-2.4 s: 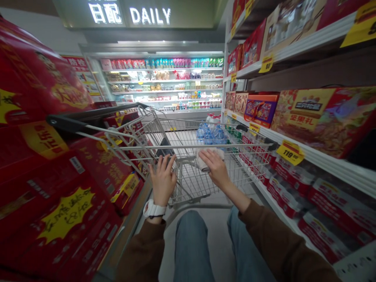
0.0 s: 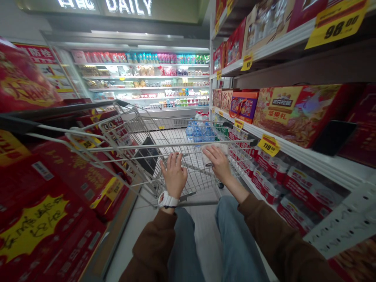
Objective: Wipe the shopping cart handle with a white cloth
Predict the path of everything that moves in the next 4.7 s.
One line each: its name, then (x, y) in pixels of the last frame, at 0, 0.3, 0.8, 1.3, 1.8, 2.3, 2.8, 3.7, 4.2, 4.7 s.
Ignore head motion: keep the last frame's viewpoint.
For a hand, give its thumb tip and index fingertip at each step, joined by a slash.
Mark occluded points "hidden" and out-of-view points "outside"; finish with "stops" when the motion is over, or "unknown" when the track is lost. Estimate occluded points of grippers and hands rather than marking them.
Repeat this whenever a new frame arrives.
white cloth: (214, 154) (218, 153) (220, 153) (226, 154) (229, 154) (233, 156) (231, 153) (230, 155) (231, 159) (237, 157)
left hand: (182, 167)/(182, 154) (181, 167)/(182, 154) (181, 167)/(181, 154) (182, 166)/(181, 154) (187, 168)/(184, 154) (215, 163)/(217, 149) (213, 164)/(215, 151) (207, 166)/(208, 154) (205, 167)/(205, 155) (204, 167)/(205, 155)
right hand: (216, 163)/(203, 151) (219, 163)/(207, 150) (222, 163)/(210, 151) (228, 164)/(216, 152) (234, 166)/(220, 153) (237, 167)/(224, 153) (233, 163)/(220, 150) (232, 166)/(219, 153) (233, 168)/(220, 156) (238, 168)/(226, 154)

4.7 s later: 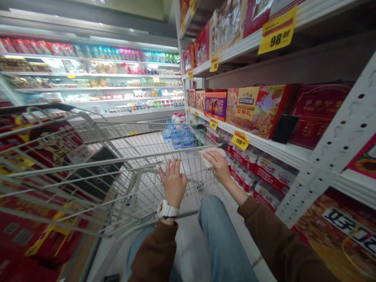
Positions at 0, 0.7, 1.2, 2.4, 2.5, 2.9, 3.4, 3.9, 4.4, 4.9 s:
white cloth: (213, 157) (216, 157) (220, 157) (219, 161) (218, 165) (214, 164) (213, 164) (212, 168) (208, 170) (205, 171)
left hand: (181, 173)/(180, 160) (180, 173)/(180, 160) (179, 172)/(179, 159) (181, 172)/(179, 159) (181, 173)/(179, 159) (183, 178)/(181, 163) (186, 186)/(184, 173) (188, 189)/(185, 174) stops
right hand: (215, 167)/(202, 155) (220, 166)/(207, 156) (222, 165)/(210, 156) (222, 170)/(211, 162) (222, 173)/(210, 165) (217, 172)/(205, 163) (216, 172)/(205, 164) (214, 175)/(203, 167) (210, 177)/(198, 169) (207, 178)/(195, 170)

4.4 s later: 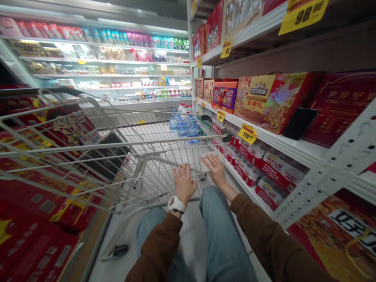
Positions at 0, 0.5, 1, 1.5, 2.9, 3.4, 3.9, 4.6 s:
white cloth: (211, 162) (208, 162) (205, 163) (201, 159) (194, 154) (196, 161) (197, 163) (192, 159)
left hand: (192, 180)/(189, 165) (192, 181)/(189, 165) (192, 182)/(189, 165) (180, 184)/(180, 170) (176, 179)/(174, 165) (178, 180)/(177, 165) (180, 181)/(179, 166) (179, 183)/(178, 168)
right hand: (213, 169)/(202, 160) (210, 169)/(198, 160) (206, 170)/(195, 162) (203, 168)/(191, 158) (197, 164)/(184, 154) (198, 168)/(186, 159) (198, 171)/(185, 163) (194, 166)/(180, 159)

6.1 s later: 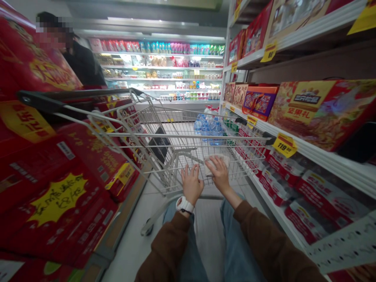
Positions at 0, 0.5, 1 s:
white cloth: (216, 163) (217, 159) (212, 154)
left hand: (198, 180)/(199, 164) (200, 180)/(201, 164) (188, 178)/(191, 164)
right hand: (216, 172)/(205, 162) (218, 166)/(206, 156) (214, 162)/(202, 153)

